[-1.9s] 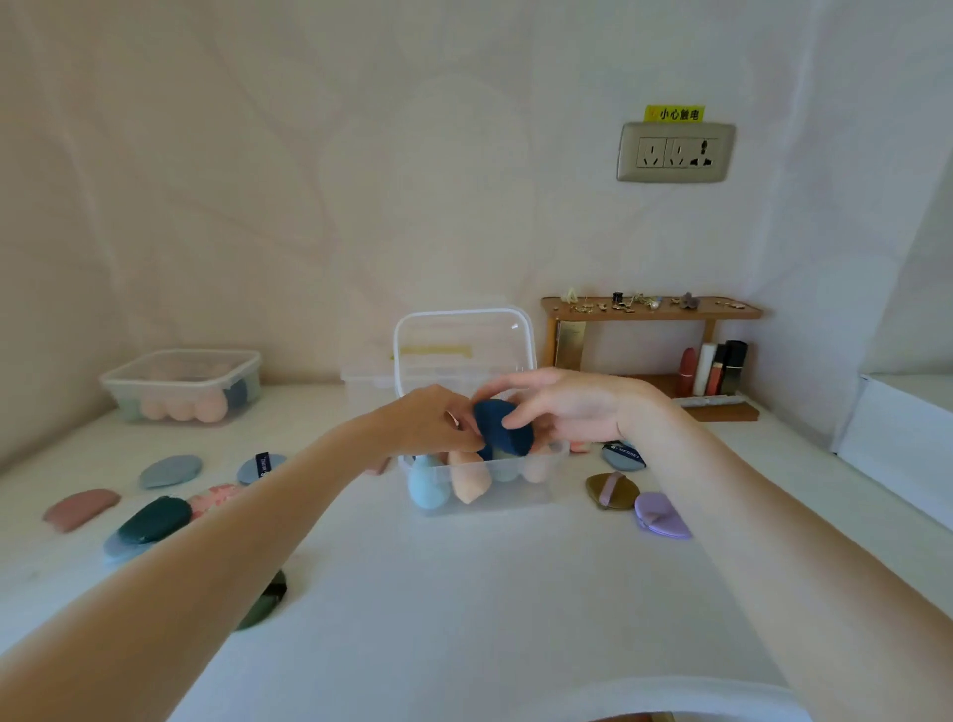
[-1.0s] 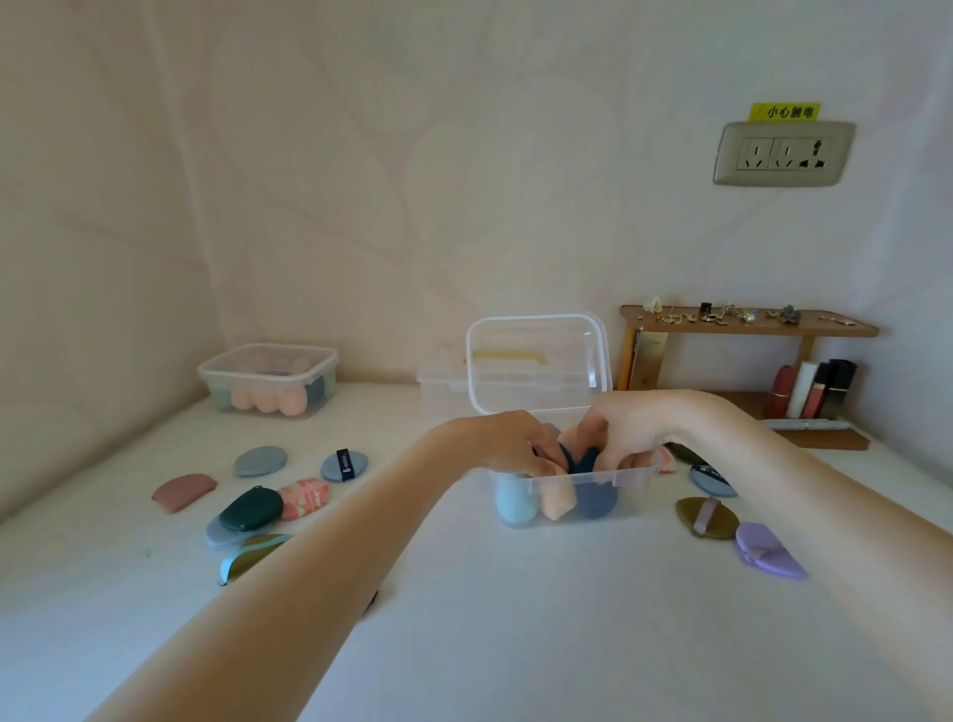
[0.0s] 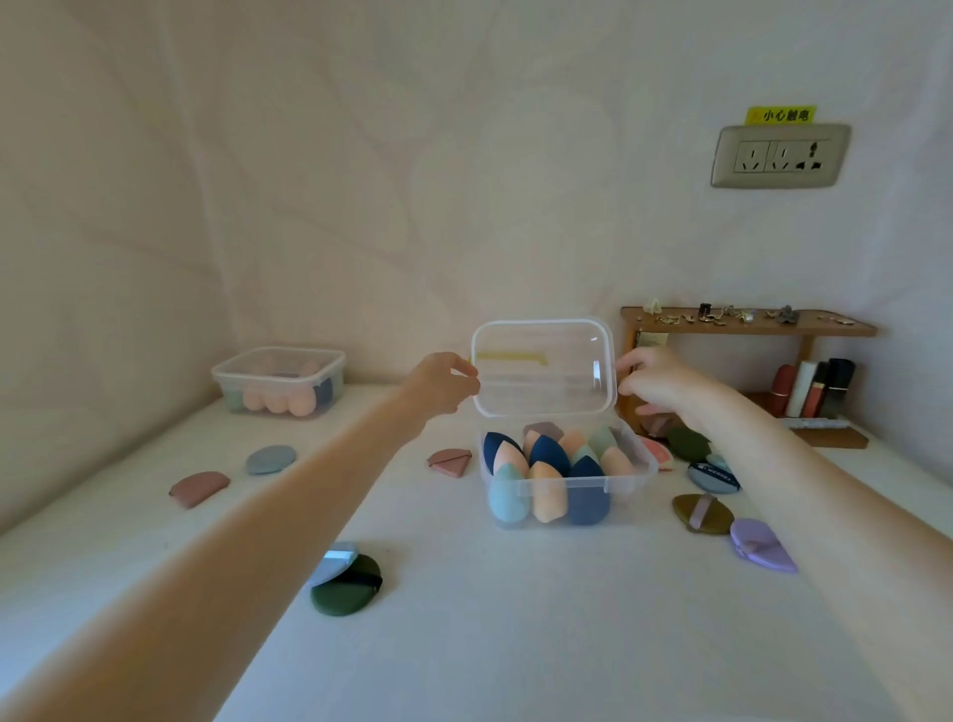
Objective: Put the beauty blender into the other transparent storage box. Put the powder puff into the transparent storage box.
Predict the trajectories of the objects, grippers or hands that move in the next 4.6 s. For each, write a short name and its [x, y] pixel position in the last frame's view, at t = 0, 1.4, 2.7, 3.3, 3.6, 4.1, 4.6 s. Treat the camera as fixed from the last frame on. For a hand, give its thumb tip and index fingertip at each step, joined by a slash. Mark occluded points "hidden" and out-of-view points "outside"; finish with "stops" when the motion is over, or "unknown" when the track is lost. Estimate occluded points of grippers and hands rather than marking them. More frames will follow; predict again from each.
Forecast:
clear beauty blender box: [566, 479] [543, 497] [284, 347] [257, 338] stops
clear white-rimmed lid: [542, 368] [547, 452] [284, 317] [255, 313] stops
pink triangular puff: [450, 462] [450, 462] [450, 462] [450, 462] [450, 462] [450, 462] [465, 501]
brown puff with blue tab: [543, 430] [543, 430] [543, 430] [543, 430] [543, 430] [543, 430] [548, 475]
left hand: [473, 385]/[481, 374] [530, 512]/[514, 473] [227, 332]/[220, 309] [302, 417]/[294, 391] [302, 421]/[301, 420] [393, 432]/[406, 416] [462, 474]/[488, 481]
right hand: [619, 385]/[607, 371] [577, 517]/[571, 478] [304, 337]/[295, 313] [298, 393]/[279, 370] [345, 384]/[323, 378] [473, 394]/[452, 399] [510, 482]/[518, 471]

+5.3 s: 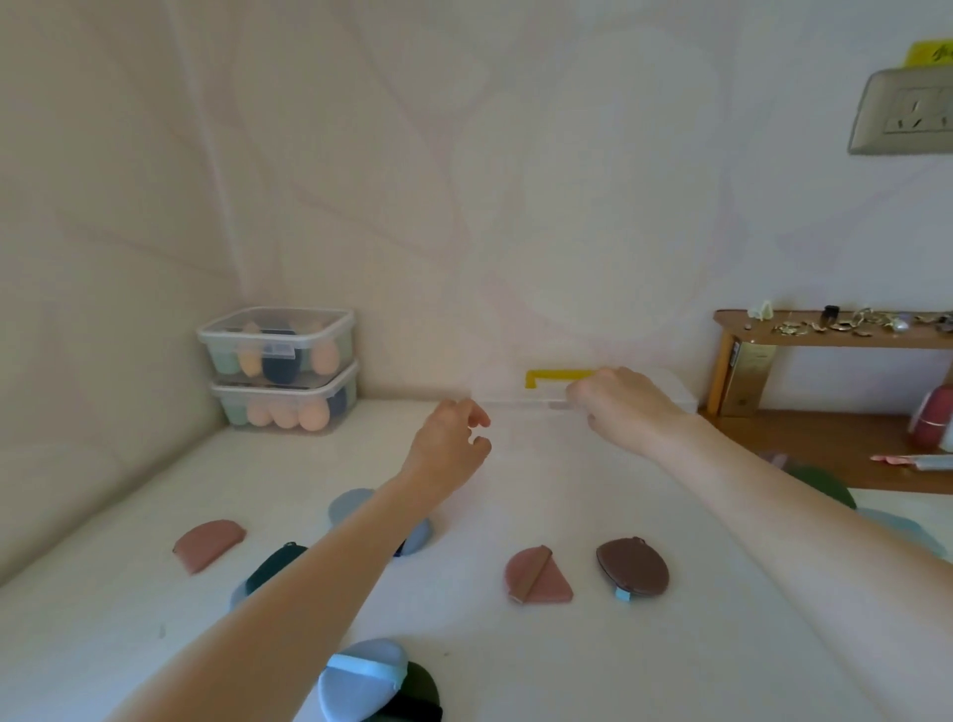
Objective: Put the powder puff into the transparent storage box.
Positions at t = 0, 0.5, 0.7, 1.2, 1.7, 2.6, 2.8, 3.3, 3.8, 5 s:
clear divided case with yellow handle: [573, 420] [576, 474] [574, 479] [576, 476] [568, 481] [542, 489] [555, 502] [555, 502] [555, 502] [565, 508]
light blue teardrop puff with blue strap: [362, 679] [362, 679] [362, 679] [362, 679] [362, 679] [362, 679] [362, 679] [417, 590] [419, 491] [485, 454]
olive puff with blue strap: [300, 647] [300, 647] [300, 647] [300, 647] [300, 647] [300, 647] [300, 647] [303, 651] [436, 436] [490, 447]
left hand: [479, 432]/[485, 417] [479, 474]/[457, 432] [515, 519]/[457, 424] [522, 488]/[485, 471] [506, 507]/[461, 449] [460, 523]/[420, 451] [393, 545]/[376, 507] [302, 640]/[327, 581] [410, 449]/[415, 438] [465, 487]/[462, 480]
right hand: [599, 400]/[577, 395] [621, 458]/[596, 428] [616, 473]/[585, 445] [576, 433]/[543, 397] [533, 447]/[521, 428] [488, 445]/[467, 462] [365, 640]/[401, 622] [417, 591]/[410, 579] [425, 491]/[426, 483] [495, 436]/[463, 434]

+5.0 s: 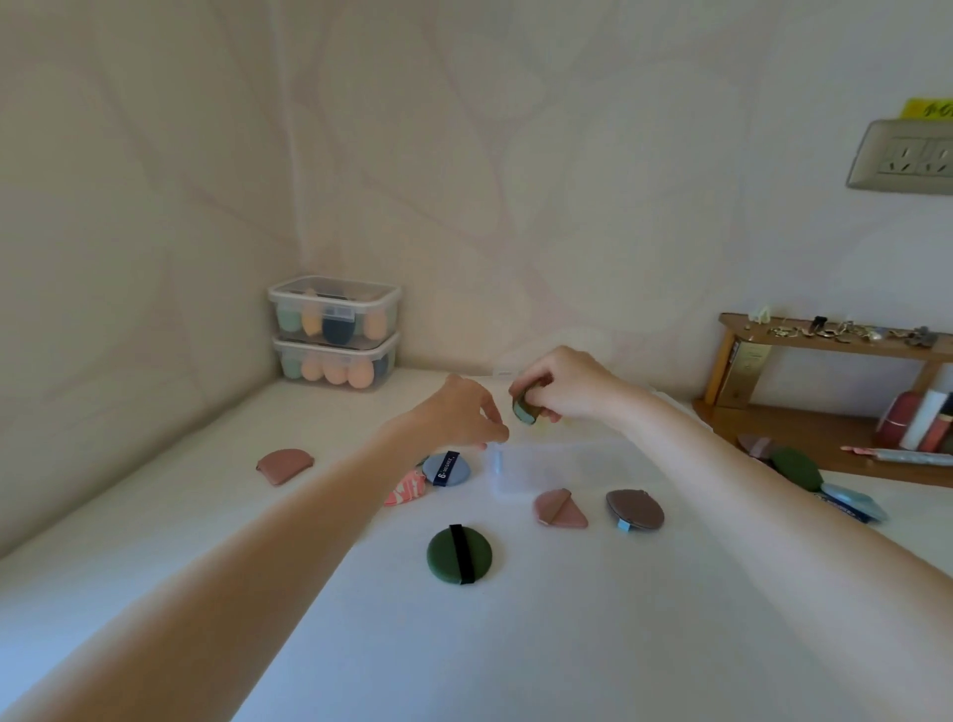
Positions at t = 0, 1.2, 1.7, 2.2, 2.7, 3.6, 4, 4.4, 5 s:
light blue teardrop puff with blue strap: [523, 409] hidden [514, 471] stops
olive puff with blue strap: [529, 403] hidden hidden hidden hidden hidden hidden hidden [500, 442]
green round puff with black strap: [460, 554] [460, 554] [558, 412] [524, 442] [515, 447] stops
left hand: [505, 435]/[501, 430] [504, 434]/[505, 437] [517, 445]/[506, 443] [505, 447]/[506, 451] [498, 443]/[502, 445] [496, 430]/[489, 448] [489, 423]/[490, 434] [516, 449]/[503, 449] [495, 408]/[500, 410]
right hand: [534, 394]/[506, 392] [488, 509]/[474, 519] [544, 400]/[551, 406] [509, 426]/[516, 420] [509, 431]/[506, 424] [521, 446]/[504, 437] [499, 428]/[489, 416] [510, 431]/[495, 423] [553, 390]/[530, 414]

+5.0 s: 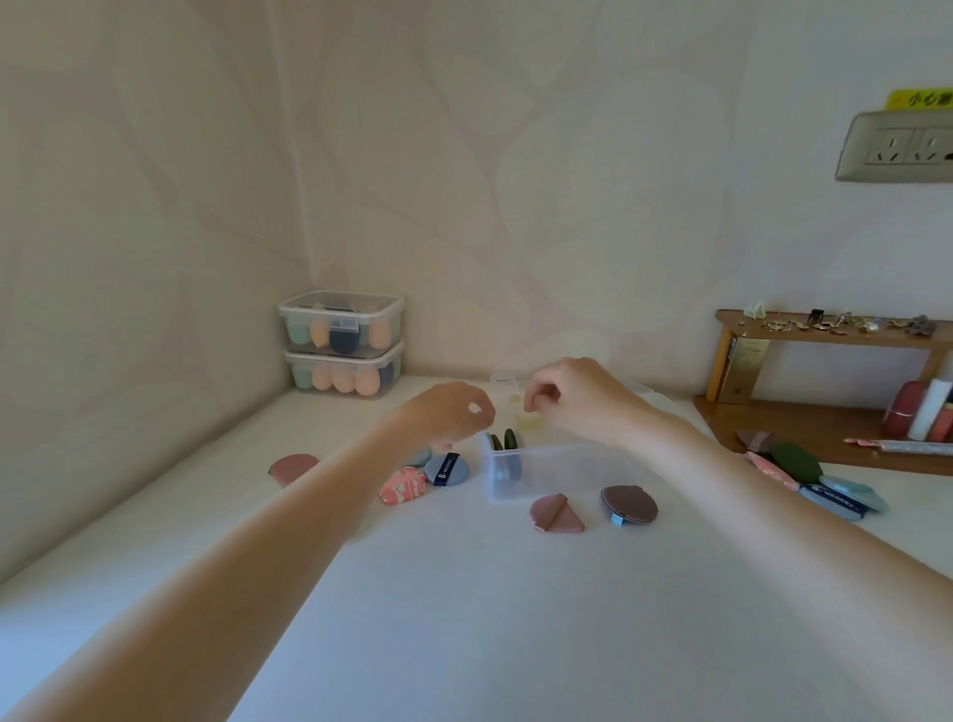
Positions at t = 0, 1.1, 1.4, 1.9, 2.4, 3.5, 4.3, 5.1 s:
brown puff with blue tab: [628, 505] [628, 505] [628, 505] [627, 507] [546, 414] hidden hidden hidden
dark teal puff: hidden hidden hidden hidden hidden [333, 510] [521, 407] [542, 432]
left hand: [489, 410]/[495, 412] [489, 430]/[516, 416] [497, 418]/[523, 401] [510, 428]/[530, 439] [516, 427]/[533, 436] [348, 490]/[352, 487] [488, 410]/[501, 393] [510, 456]/[547, 430]
right hand: [542, 390]/[521, 414] [527, 415]/[524, 428] [568, 389]/[545, 404] [621, 499]/[622, 482] [547, 414]/[542, 396] [385, 479]/[384, 494] [531, 392]/[529, 373] [545, 411]/[541, 407]

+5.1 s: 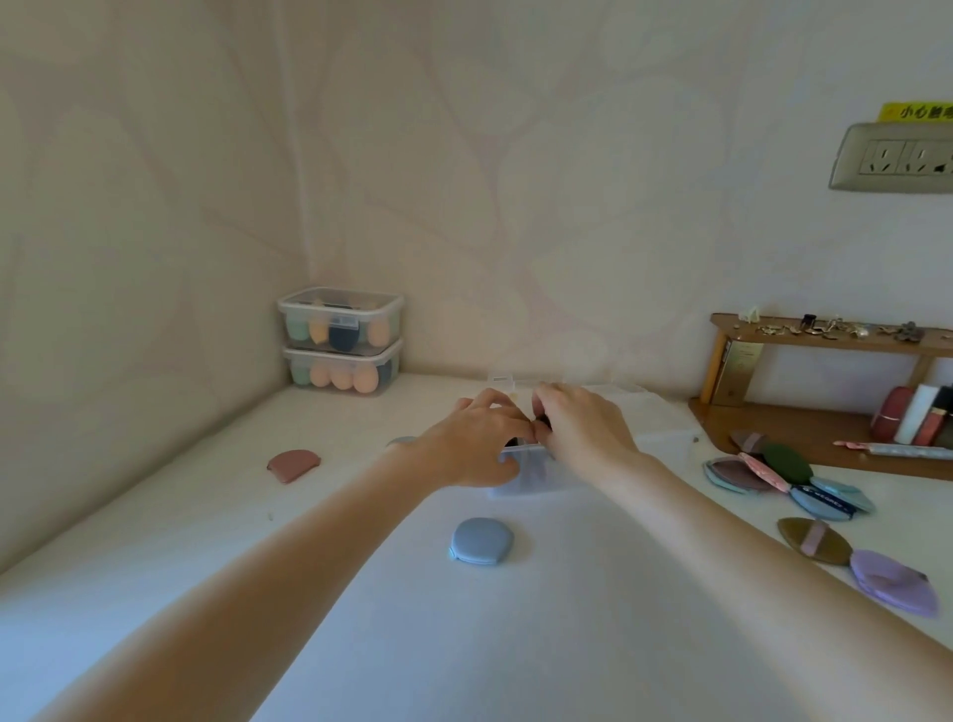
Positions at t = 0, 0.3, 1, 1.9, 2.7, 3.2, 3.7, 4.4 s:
light blue rounded puff: [481, 542] [481, 542] [568, 403] [543, 418] [546, 430] stops
dusty pink half-round puff: [293, 464] [293, 464] [293, 464] [293, 464] [293, 464] [293, 464] [377, 438] [513, 396]
pink and white patterned puff: hidden hidden hidden hidden hidden hidden [387, 485] [434, 548]
left hand: [509, 453]/[545, 429] [507, 448]/[533, 423] [503, 435]/[529, 404] [528, 459]/[552, 430] [520, 459]/[531, 420] [521, 448]/[541, 411] [307, 476]/[326, 455] [536, 401]/[522, 384]
right hand: [543, 410]/[540, 405] [548, 408]/[541, 419] [561, 396]/[564, 400] [540, 410]/[524, 409] [541, 415]/[535, 432] [555, 413]/[547, 416] [395, 482]/[366, 502] [521, 380]/[547, 367]

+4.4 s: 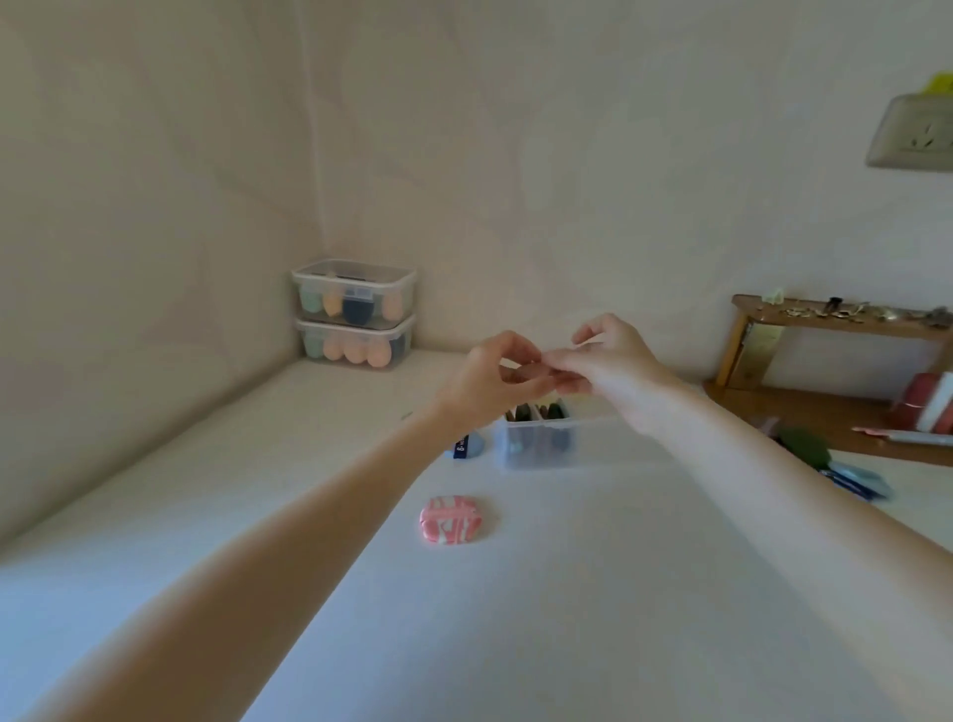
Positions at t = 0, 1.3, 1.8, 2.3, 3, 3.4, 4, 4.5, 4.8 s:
dusty pink half-round puff: [533, 371] [583, 404] [575, 430] hidden hidden hidden hidden hidden hidden
pink and white patterned puff: [450, 520] [450, 520] [450, 520] [526, 466] [564, 440] [582, 427] stops
plain grey-blue round puff: [422, 418] [422, 418] [422, 418] [422, 418] [422, 418] [418, 418] [413, 416] [604, 358] [596, 362]
left hand: [557, 377]/[542, 360] [547, 427]/[557, 383] [479, 451]/[485, 422] [542, 446]/[533, 432] [556, 429]/[583, 410] [495, 377]/[516, 363] [420, 436]/[425, 410] [568, 403]/[581, 371] [570, 432]/[589, 404]
right hand: [541, 355]/[569, 342] [586, 385]/[573, 378] [592, 392]/[570, 377] [531, 448]/[524, 420] [589, 388]/[584, 396] [587, 353]/[570, 366] [417, 417]/[421, 413] [603, 349]/[604, 333] [602, 367]/[600, 353]

